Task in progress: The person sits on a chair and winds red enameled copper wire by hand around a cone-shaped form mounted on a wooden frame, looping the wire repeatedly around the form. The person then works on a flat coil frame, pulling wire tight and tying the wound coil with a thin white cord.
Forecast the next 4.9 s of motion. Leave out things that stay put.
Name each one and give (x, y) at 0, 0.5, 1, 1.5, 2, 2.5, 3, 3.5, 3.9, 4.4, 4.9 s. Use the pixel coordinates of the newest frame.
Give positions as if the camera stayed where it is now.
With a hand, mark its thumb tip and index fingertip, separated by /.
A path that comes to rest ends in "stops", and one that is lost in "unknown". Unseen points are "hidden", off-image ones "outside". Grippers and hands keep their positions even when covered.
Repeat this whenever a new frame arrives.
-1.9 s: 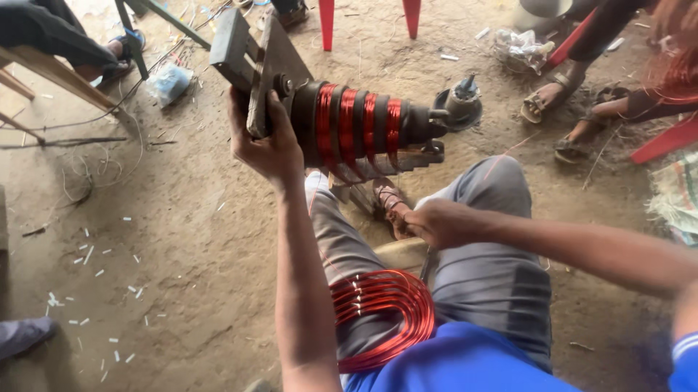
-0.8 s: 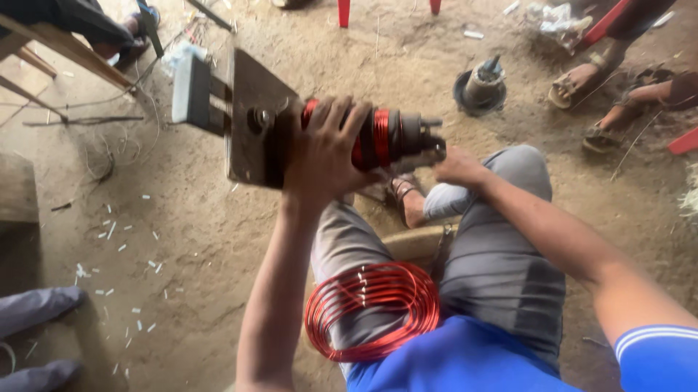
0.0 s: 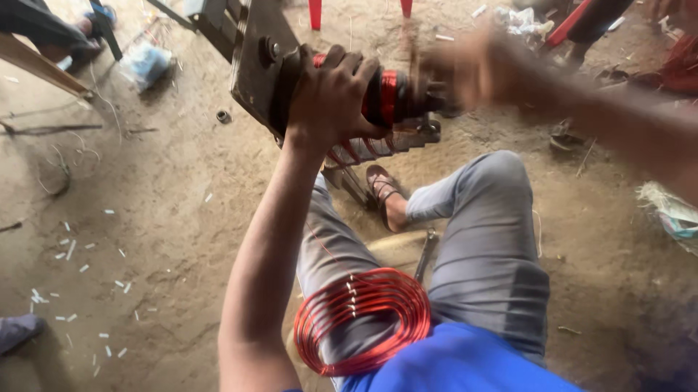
stepped cone winding form: (358, 103) (361, 112) (369, 121) (365, 115) (369, 114) (368, 118) (371, 120) (370, 117) (376, 122) (378, 120) (383, 128)
red enameled copper wire strand: (412, 54) (411, 172) (429, 96) (413, 110) (413, 197) (413, 187) (430, 143) (438, 125) (440, 73) (439, 89) (447, 112)
left hand: (388, 132)/(370, 65) (394, 137)/(375, 69) (390, 151)/(383, 82) (394, 146)/(375, 79) (398, 144)/(381, 78) (398, 147)/(379, 82) (396, 152)/(383, 81) (402, 156)/(381, 84) (394, 148)/(386, 90) (402, 150)/(387, 90) (401, 154)/(399, 95)
right hand: (433, 97)/(432, 94) (419, 190)/(415, 182) (434, 114)/(427, 102) (428, 128)/(418, 123) (431, 220)/(435, 219) (432, 209)/(428, 206) (435, 167)/(437, 161) (445, 148)/(434, 142) (452, 98)/(440, 90) (453, 112)/(446, 106) (463, 132)/(454, 122)

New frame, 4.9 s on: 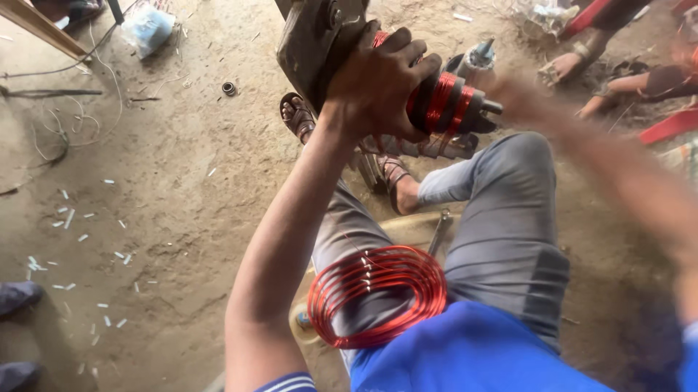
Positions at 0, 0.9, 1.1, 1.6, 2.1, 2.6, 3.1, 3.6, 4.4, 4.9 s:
stepped cone winding form: (409, 100) (411, 89) (410, 88) (412, 83) (420, 87) (430, 83) (419, 88) (413, 88) (402, 66) (389, 57)
red enameled copper wire strand: (469, 93) (481, 67) (445, 175) (437, 174) (441, 165) (456, 175) (446, 165) (438, 178) (423, 163) (423, 159)
left hand: (425, 129)/(429, 65) (430, 130)/(432, 43) (434, 128)/(434, 48) (437, 121)/(428, 46) (438, 122)/(432, 53) (442, 110)/(433, 59) (440, 118)/(428, 61) (427, 115)/(417, 59) (419, 92)/(398, 41) (416, 85)/(397, 4)
right hand: (485, 114)/(475, 104) (496, 116)/(485, 109) (459, 187)/(453, 183) (445, 191)/(444, 188) (444, 185)/(441, 182) (471, 181)/(463, 171) (444, 166)/(438, 172) (443, 193)/(439, 187) (427, 187)/(429, 186) (416, 179)/(424, 181)

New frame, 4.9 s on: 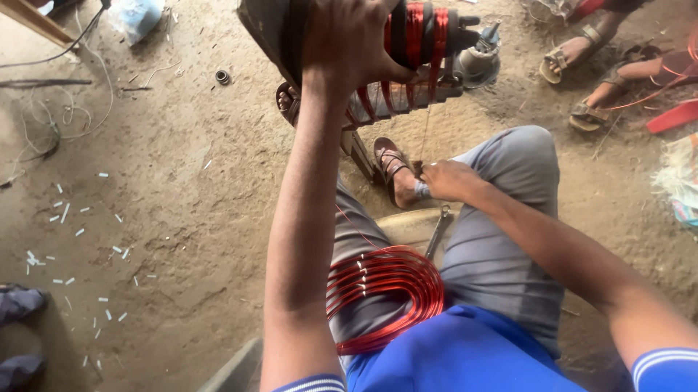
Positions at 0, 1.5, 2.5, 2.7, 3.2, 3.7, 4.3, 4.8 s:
stepped cone winding form: (387, 49) (368, 37) (369, 44) (374, 48) (392, 54) (397, 59) (396, 58) (397, 75)
red enameled copper wire strand: (423, 152) (404, 143) (410, 148) (412, 163) (455, 52) (440, 71) (425, 157) (445, 114)
left hand: (415, 78)/outside (411, 68)/outside (404, 71)/(377, 1) (408, 76)/(381, 5) (431, 90)/(415, 12) (439, 90)/(426, 17) (429, 103)/(416, 18) (432, 119)/(415, 43)
right hand: (415, 173)/(424, 175) (400, 164)/(407, 166) (408, 180)/(416, 181) (420, 197)/(429, 198) (471, 74)/(475, 60) (475, 119)/(451, 86) (428, 194)/(431, 192) (432, 122)/(422, 101)

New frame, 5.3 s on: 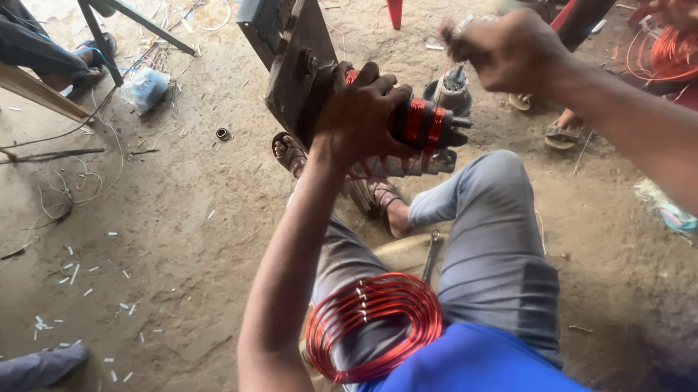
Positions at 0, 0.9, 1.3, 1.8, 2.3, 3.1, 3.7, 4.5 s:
stepped cone winding form: (384, 122) (370, 120) (372, 119) (369, 119) (364, 130) (377, 126) (369, 129) (378, 127)
red enameled copper wire strand: (445, 63) (415, 177) (420, 61) (413, 203) (414, 161) (445, 148) (435, 160) (443, 156)
left hand: (418, 159)/(408, 93) (403, 158)/(387, 89) (410, 154)/(391, 86) (404, 151)/(381, 87) (399, 162)/(378, 96) (415, 164)/(417, 99) (414, 159)/(408, 97) (425, 163)/(415, 96)
right hand: (466, 59)/(455, 56) (417, 198)/(412, 188) (433, 64)/(433, 62) (423, 232)/(428, 230) (424, 168)/(414, 153) (469, 164)/(482, 176) (436, 171)/(434, 173) (434, 166)/(424, 161)

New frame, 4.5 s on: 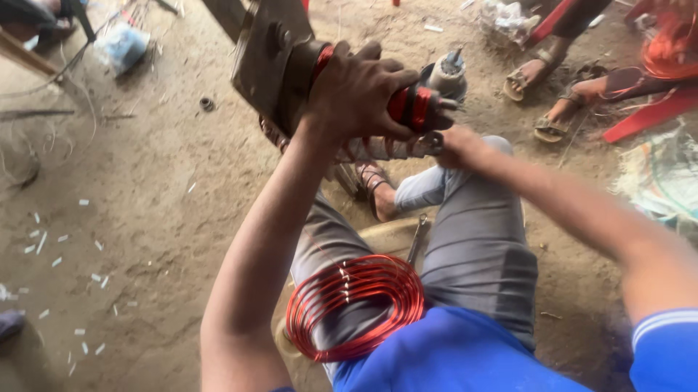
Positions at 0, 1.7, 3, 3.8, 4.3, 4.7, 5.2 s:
red enameled copper wire strand: (434, 139) (418, 162) (435, 125) (437, 134) (452, 77) (408, 181) (418, 172)
left hand: (417, 144)/(411, 73) (404, 141)/(400, 77) (404, 139)/(403, 75) (409, 145)/(404, 81) (411, 143)/(405, 78) (405, 132)/(397, 70) (407, 137)/(396, 72)
right hand: (424, 150)/(414, 144) (429, 175)/(423, 171) (447, 125)/(436, 125) (447, 141)/(438, 140) (459, 89)/(455, 94) (426, 207)/(424, 203) (426, 188)/(422, 184)

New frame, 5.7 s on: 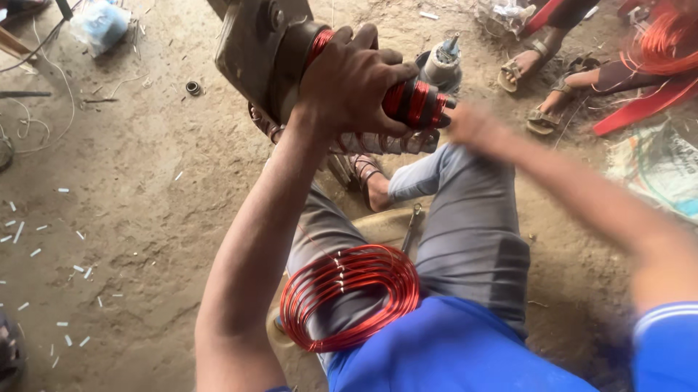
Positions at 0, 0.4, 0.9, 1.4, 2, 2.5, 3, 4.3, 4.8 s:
red enameled copper wire strand: (441, 114) (442, 106) (413, 170) (406, 167) (413, 159) (431, 113) (460, 50) (455, 61) (409, 172)
left hand: (409, 134)/(407, 71) (413, 130)/(412, 66) (409, 128)/(406, 61) (406, 128)/(398, 61) (406, 130)/(398, 60) (401, 126)/(402, 65) (412, 129)/(408, 66) (406, 131)/(407, 70) (410, 128)/(402, 64)
right hand: (443, 124)/(438, 126) (460, 124)/(456, 125) (436, 199)/(437, 199) (414, 187)/(408, 184) (417, 177)/(415, 177) (434, 108)/(430, 108) (470, 69)/(464, 73) (463, 83)/(460, 82) (424, 198)/(427, 198)

